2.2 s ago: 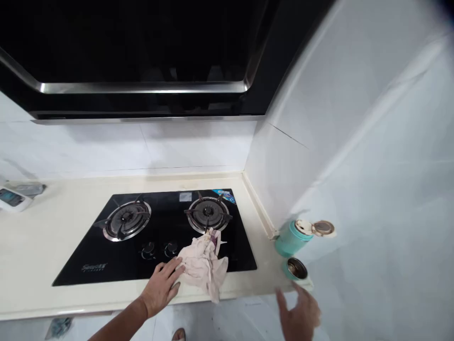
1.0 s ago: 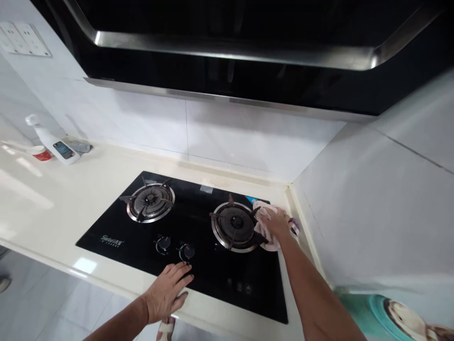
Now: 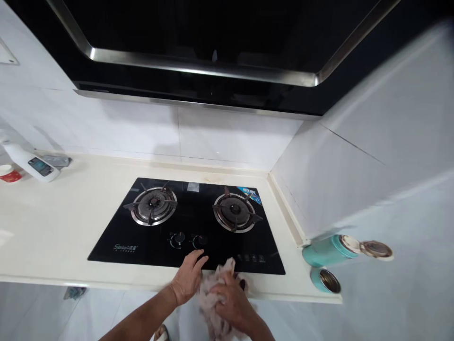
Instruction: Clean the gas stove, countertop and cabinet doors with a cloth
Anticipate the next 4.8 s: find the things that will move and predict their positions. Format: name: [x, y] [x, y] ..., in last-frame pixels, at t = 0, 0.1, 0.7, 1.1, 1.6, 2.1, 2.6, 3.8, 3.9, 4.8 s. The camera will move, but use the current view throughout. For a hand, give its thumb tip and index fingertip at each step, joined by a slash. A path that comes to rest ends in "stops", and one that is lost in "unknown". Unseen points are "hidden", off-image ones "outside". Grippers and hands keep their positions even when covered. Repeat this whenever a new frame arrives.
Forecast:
pale pink cloth: [219, 301] [216, 304] [210, 284] [274, 278] [155, 287] [238, 287] [141, 301] [224, 240] [220, 249] [194, 213]
left hand: [197, 270]/[208, 257] [191, 270]/[199, 256] [135, 261]/[135, 251] [138, 262]/[138, 252] [134, 260]/[135, 251] [134, 260]/[135, 253] [128, 261]/[132, 252] [92, 256]/[95, 252] [92, 256]/[95, 252] [89, 257]/[94, 253]
right hand: [220, 301]/[212, 290] [223, 304]/[214, 291] [216, 288]/[210, 275] [278, 269]/[285, 263] [144, 318]/[141, 295] [236, 279]/[247, 268] [126, 321]/[122, 300] [220, 231]/[231, 227] [216, 239]/[224, 233] [190, 198]/[193, 195]

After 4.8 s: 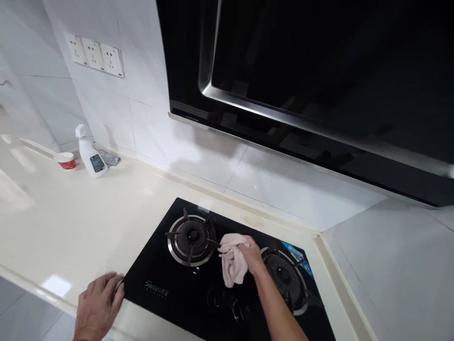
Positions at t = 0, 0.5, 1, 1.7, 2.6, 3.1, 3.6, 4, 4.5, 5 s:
pale pink cloth: [233, 258] [295, 237] [277, 239] [252, 241] [230, 243] [232, 278] [188, 295] outside outside outside
left hand: [121, 284]/[123, 276] [122, 284]/[123, 277] [122, 283]/[122, 277] [122, 282]/[122, 277] [122, 284]/[123, 277] [123, 284]/[124, 278] [123, 285]/[126, 278] [106, 291]/[114, 280] [82, 267]/[86, 257] [81, 270]/[86, 261]
right hand: [239, 242]/[238, 236] [299, 228]/[297, 219] unknown

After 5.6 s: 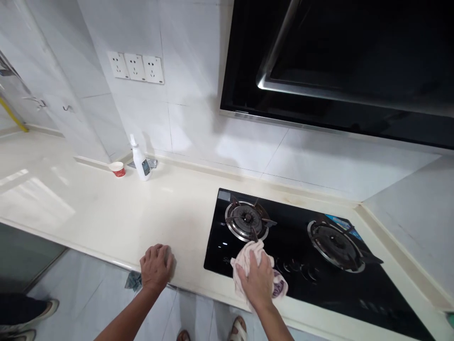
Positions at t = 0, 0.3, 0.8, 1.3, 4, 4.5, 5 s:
pale pink cloth: [255, 271] [232, 263] [201, 269] [212, 249] [177, 189] [160, 203] [139, 221]
left hand: [168, 255]/[168, 248] [168, 255]/[169, 248] [189, 272]/[180, 253] [229, 268]/[227, 244] [182, 190]/[183, 184] unknown
right hand: [241, 266]/[252, 253] [216, 265]/[222, 251] [216, 264]/[215, 247] [247, 275]/[252, 260] unknown

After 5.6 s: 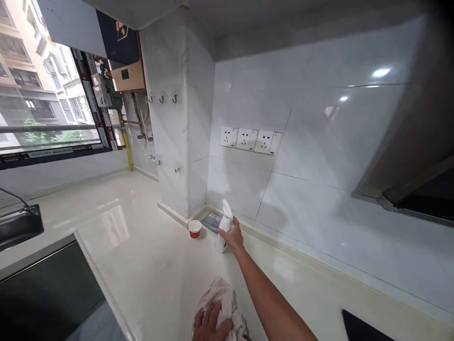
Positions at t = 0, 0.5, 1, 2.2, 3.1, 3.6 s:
pale pink cloth: [221, 311] [224, 323] outside outside stops
white spray bottle: [224, 228] [252, 269] outside hidden outside outside
left hand: [224, 340]/[227, 323] outside/[235, 323] outside unknown
right hand: [220, 230]/[231, 220] [249, 267]/[255, 260] outside unknown

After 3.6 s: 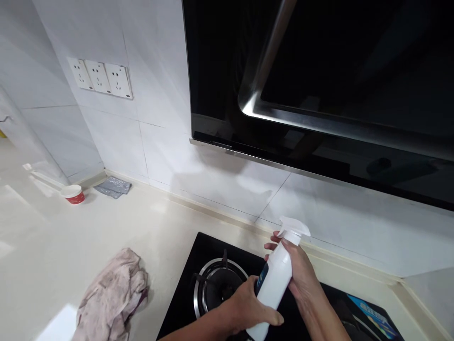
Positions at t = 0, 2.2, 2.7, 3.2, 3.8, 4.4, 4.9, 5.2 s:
white spray bottle: [275, 279] outside outside outside outside outside [44, 277] [43, 239]
left hand: [282, 327]/[265, 287] outside unknown
right hand: [278, 237]/[276, 235] [349, 327]/[345, 323] [380, 324]/[374, 318] [382, 327]/[373, 322] outside/[368, 326] outside/[229, 318] unknown

